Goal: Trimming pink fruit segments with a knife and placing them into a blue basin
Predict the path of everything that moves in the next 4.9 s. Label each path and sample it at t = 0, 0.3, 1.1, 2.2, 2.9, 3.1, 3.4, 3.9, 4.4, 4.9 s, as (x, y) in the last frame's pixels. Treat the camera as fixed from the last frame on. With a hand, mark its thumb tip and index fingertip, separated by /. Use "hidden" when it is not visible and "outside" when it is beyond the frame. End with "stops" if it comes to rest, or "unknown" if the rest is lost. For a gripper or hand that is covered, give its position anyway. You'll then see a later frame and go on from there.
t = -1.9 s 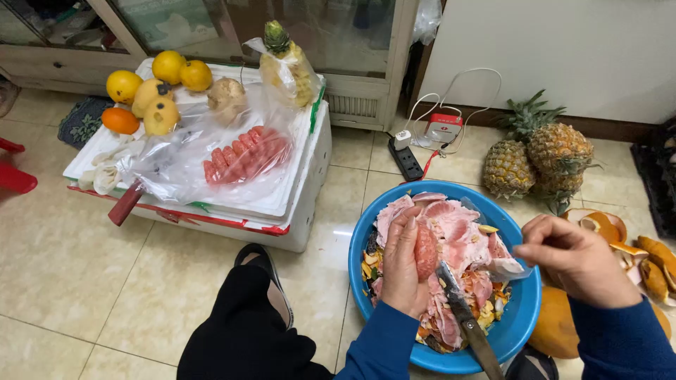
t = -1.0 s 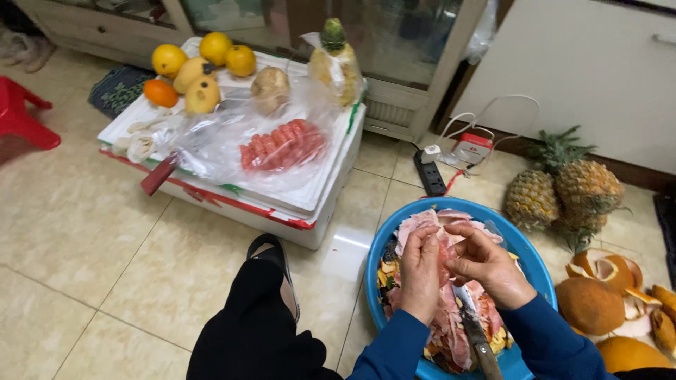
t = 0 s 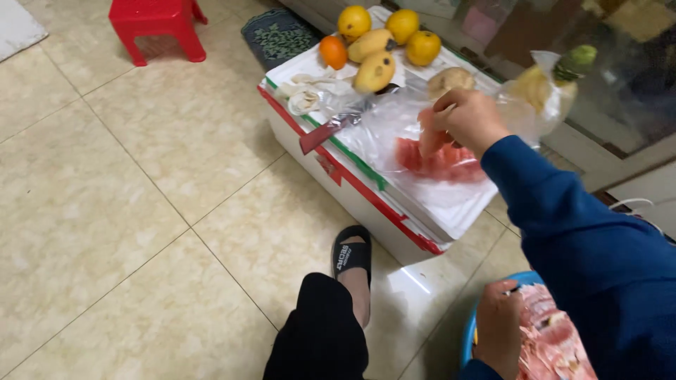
peeled pink pomelo segment: (430, 137) (408, 150) stops
pink pomelo segment with membrane: hidden hidden hidden hidden (527, 300) (538, 299) (604, 319) outside outside outside
left hand: (515, 300)/(518, 283) (507, 292)/(510, 277) (518, 310)/(518, 301) (503, 311)/(495, 298) (530, 311)/(520, 294) (544, 309)/(526, 304) (608, 310)/(603, 300) outside outside outside
right hand: (436, 121)/(433, 113) (414, 134)/(412, 131) (499, 160)/(492, 162) outside outside outside outside outside outside outside

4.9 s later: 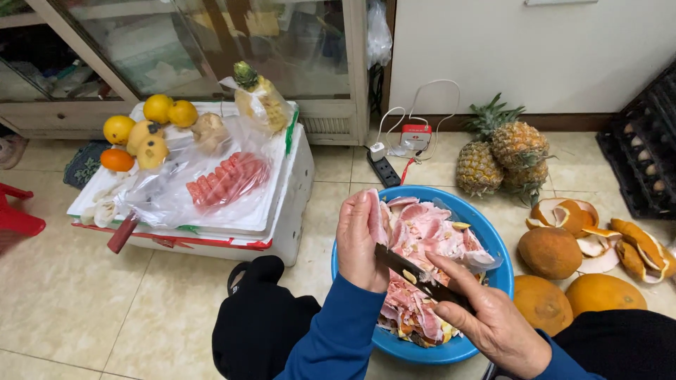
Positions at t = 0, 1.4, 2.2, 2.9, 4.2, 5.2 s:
knife with a wooden handle: (433, 288) (424, 278) (436, 281) (446, 266) (481, 239) (430, 307)
pink pomelo segment with membrane: (376, 218) (410, 232) (399, 228) (419, 233) (470, 266) (424, 251)
left hand: (362, 196)/(370, 200) (408, 221)/(410, 221) (398, 217)/(399, 213) (430, 234)/(431, 226) (470, 282)/(463, 268) (416, 222)/(420, 226)
right hand: (438, 307)/(429, 254) (431, 298)/(423, 252) (438, 302)/(440, 248) (456, 289)/(445, 249) (501, 267)/(480, 232) (425, 320)/(428, 297)

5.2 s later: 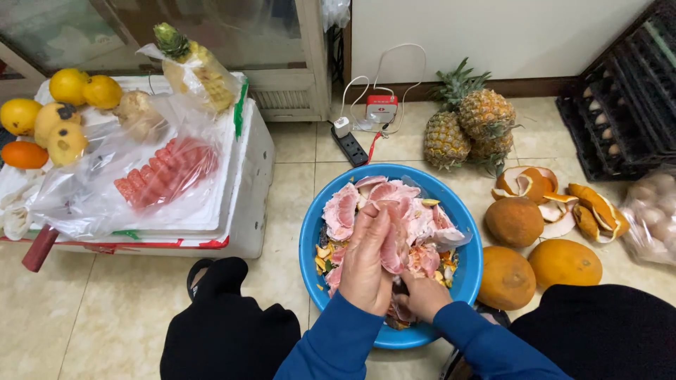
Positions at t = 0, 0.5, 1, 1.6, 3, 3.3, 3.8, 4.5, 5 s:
knife with a wooden handle: (402, 285) (421, 301) stops
pink pomelo segment with membrane: (394, 243) (390, 229) (392, 232) (386, 233) (380, 239) (391, 217) (392, 220) (408, 227) (418, 226)
left hand: (384, 212)/(388, 215) (369, 205)/(386, 203) (377, 212)/(382, 212) (367, 209)/(375, 209) (358, 212)/(374, 217) (419, 232)/(388, 200) (411, 244)/(391, 195) (422, 244)/(408, 207) (428, 234)/(422, 210)
right hand: (398, 299)/(400, 276) (419, 258)/(415, 253) (399, 261)/(400, 262) (390, 266)/(392, 264) (391, 267)/(390, 260) (418, 247)/(419, 245) (429, 238)/(427, 231) (423, 231)/(424, 226) (431, 224)/(431, 230)

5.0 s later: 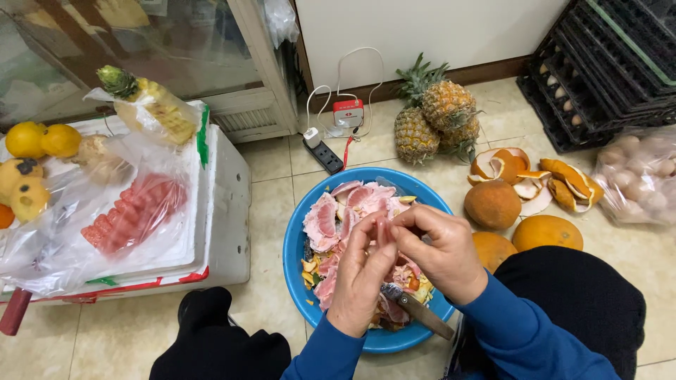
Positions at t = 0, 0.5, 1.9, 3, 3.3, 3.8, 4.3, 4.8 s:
pink pomelo segment with membrane: (382, 232) (378, 246) (363, 242) (376, 253) (321, 252) (353, 235) (388, 242) (388, 237)
left hand: (392, 239)/(386, 214) (361, 237)/(371, 223) (339, 227)/(345, 226) (369, 235)/(372, 235) (299, 225)/(313, 229) (358, 234)/(352, 233) (378, 239)/(368, 216) (382, 243)/(374, 219)
right hand: (394, 229)/(396, 234) (396, 231)/(400, 239) (375, 263)/(379, 261) (390, 240)/(394, 238) (419, 218)/(421, 216) (375, 265)/(374, 232) (414, 226)/(409, 203) (409, 223)/(409, 219)

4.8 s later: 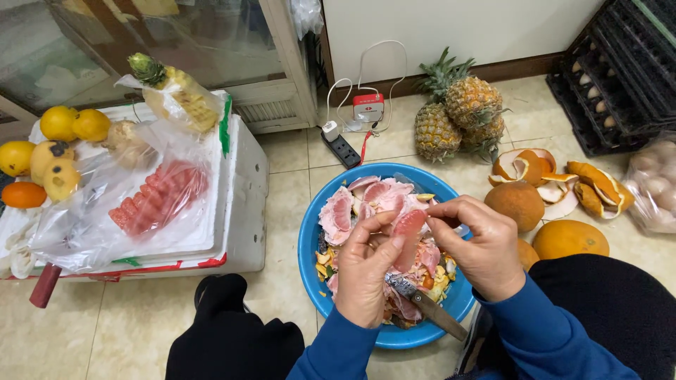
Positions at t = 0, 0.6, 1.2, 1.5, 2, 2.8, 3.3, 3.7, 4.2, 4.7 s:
pink pomelo segment with membrane: (407, 232) (414, 232) (419, 233) (422, 235) (416, 231) (412, 239) (412, 239) (415, 240) (416, 251) (400, 246)
left hand: (400, 237)/(393, 213) (414, 244)/(404, 221) (418, 248)/(412, 226) (421, 251)/(415, 229) (413, 247)/(406, 225) (400, 240)/(394, 219) (408, 242)/(411, 221) (412, 241)/(417, 229) (402, 241)/(417, 235) (404, 242)/(402, 225)
right hand: (429, 219)/(429, 215) (438, 218)/(433, 213) (440, 217)/(436, 217) (441, 218)/(436, 217) (438, 220)/(436, 215) (439, 232)/(438, 231) (429, 238)/(427, 238) (423, 243)/(424, 244) (434, 239)/(432, 241) (427, 238)/(428, 236)

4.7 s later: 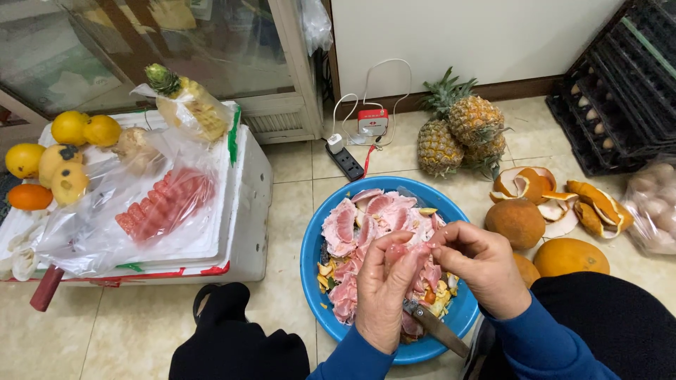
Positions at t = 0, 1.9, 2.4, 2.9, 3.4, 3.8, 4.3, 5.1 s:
pink pomelo segment with membrane: (407, 259) (409, 263) (407, 292) (406, 336) (381, 255) (377, 249) (380, 249) (354, 246)
right hand: (433, 252)/(434, 250) (435, 266)/(436, 263) (519, 376)/outside (465, 335)/(470, 333) (439, 253)/(440, 258) (399, 263)/(403, 230) (391, 261)/(401, 262) (380, 279)/(391, 268)

